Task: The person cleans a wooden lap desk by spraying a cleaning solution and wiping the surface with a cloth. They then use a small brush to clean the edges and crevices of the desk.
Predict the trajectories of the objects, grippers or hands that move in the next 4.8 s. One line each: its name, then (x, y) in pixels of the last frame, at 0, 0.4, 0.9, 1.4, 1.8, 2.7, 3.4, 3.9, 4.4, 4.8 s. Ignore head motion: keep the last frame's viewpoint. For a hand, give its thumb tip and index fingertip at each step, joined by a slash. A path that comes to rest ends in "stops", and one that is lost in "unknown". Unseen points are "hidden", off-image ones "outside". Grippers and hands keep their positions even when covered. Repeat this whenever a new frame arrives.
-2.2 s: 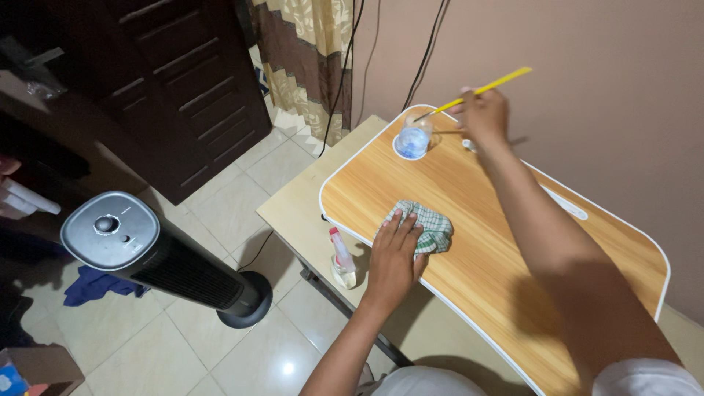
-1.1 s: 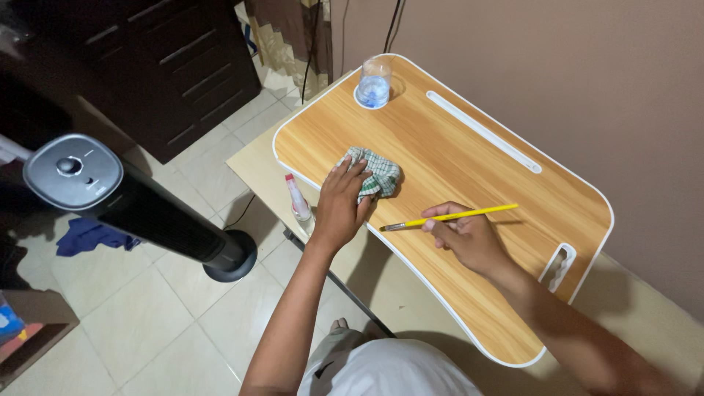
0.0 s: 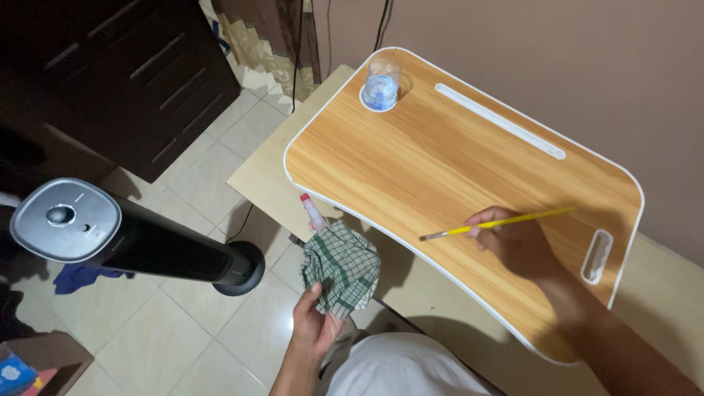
yellow paintbrush: (497, 223) (558, 161) (488, 214) (538, 155) (507, 180) (548, 126) (485, 236) (546, 142) (480, 232) (519, 173)
green and white checkered cloth: (342, 268) (345, 277) (350, 283) (359, 285) stops
left hand: (315, 281)/(340, 257) (320, 286)/(340, 264) (324, 290)/(343, 271) (332, 293)/(349, 272) (332, 295)/(349, 273) (327, 287)/(347, 267) (330, 286)/(348, 269) stops
right hand: (476, 232)/(470, 227) (532, 162)/(530, 156) (466, 224)/(459, 217) (514, 156)/(511, 154) (485, 187)/(482, 185) (524, 128)/(522, 128) (460, 239)/(455, 232) (522, 140)/(522, 137) (455, 237)/(452, 232) (495, 178)/(492, 174)

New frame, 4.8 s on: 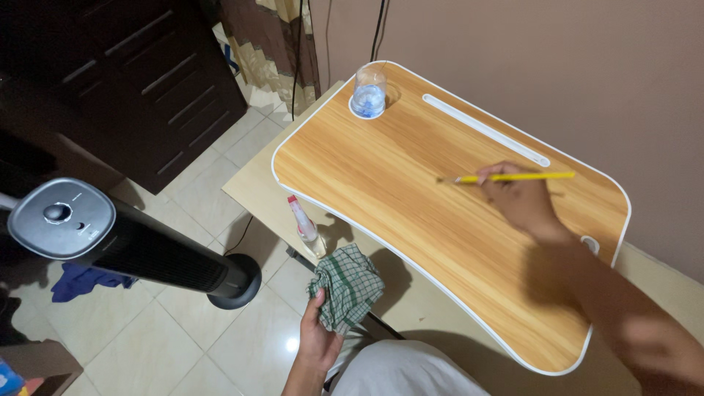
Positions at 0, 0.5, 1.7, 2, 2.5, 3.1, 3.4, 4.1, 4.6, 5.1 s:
yellow paintbrush: (506, 177) (522, 164) (504, 165) (462, 228) (533, 146) (474, 216) (479, 220) (515, 179) (509, 196) (548, 167)
right hand: (483, 182)/(479, 179) (498, 166)/(496, 166) (481, 170)/(478, 169) (438, 237)/(434, 234) (510, 151)/(510, 151) (452, 224)/(448, 219) (455, 227)/(451, 222) (491, 185)/(488, 182) (481, 204)/(480, 200) (525, 171)/(521, 169)

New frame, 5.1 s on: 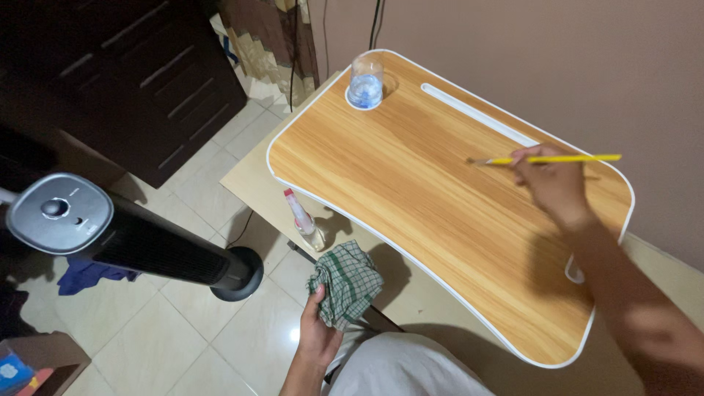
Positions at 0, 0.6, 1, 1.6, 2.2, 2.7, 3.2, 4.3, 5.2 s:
yellow paintbrush: (543, 160) (509, 209) (560, 137) (495, 244) (565, 148) (500, 245) (575, 140) (578, 141) (529, 226)
right hand: (520, 164)/(516, 162) (482, 219)/(479, 213) (535, 137)/(533, 135) (467, 252)/(462, 246) (538, 147)/(534, 146) (475, 256)/(470, 248) (549, 140)/(547, 138) (550, 141)/(549, 140) (498, 233)/(497, 229)

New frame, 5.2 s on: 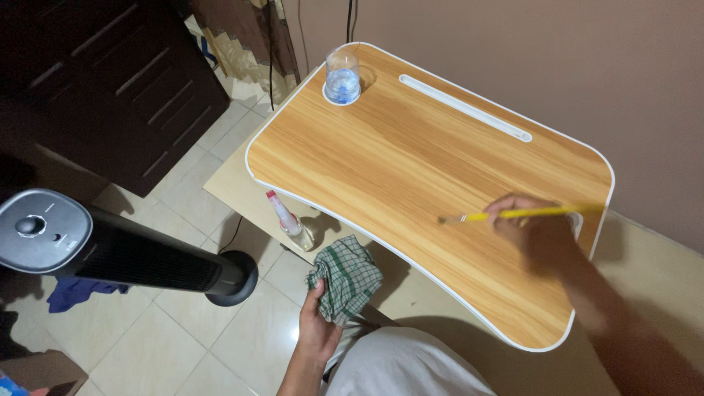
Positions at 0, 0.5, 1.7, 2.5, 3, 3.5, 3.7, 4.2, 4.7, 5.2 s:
yellow paintbrush: (521, 213) (568, 143) (537, 191) (559, 177) (578, 189) (576, 264) (574, 270) (565, 269) (582, 249) (596, 256)
green and white checkered cloth: (344, 277) (342, 278) (355, 225) (369, 193) (393, 221) (427, 212) (411, 239) (387, 167) (381, 225) (440, 190)
left hand: (320, 281)/(338, 265) (319, 281)/(337, 266) (357, 251)/(351, 216) (388, 217)/(381, 171) (413, 243)/(407, 206) (453, 238)/(444, 199) (431, 266)/(429, 227) (415, 180)/(401, 144) (400, 251)/(394, 212) (465, 215)/(462, 173)
right hand: (491, 222)/(490, 218) (540, 148)/(537, 148) (508, 188)/(504, 181) (537, 165)/(536, 163) (556, 176)/(556, 172) (559, 245)/(552, 242) (556, 254)/(549, 249) (552, 255)/(541, 251) (572, 238)/(561, 231) (590, 247)/(580, 239)

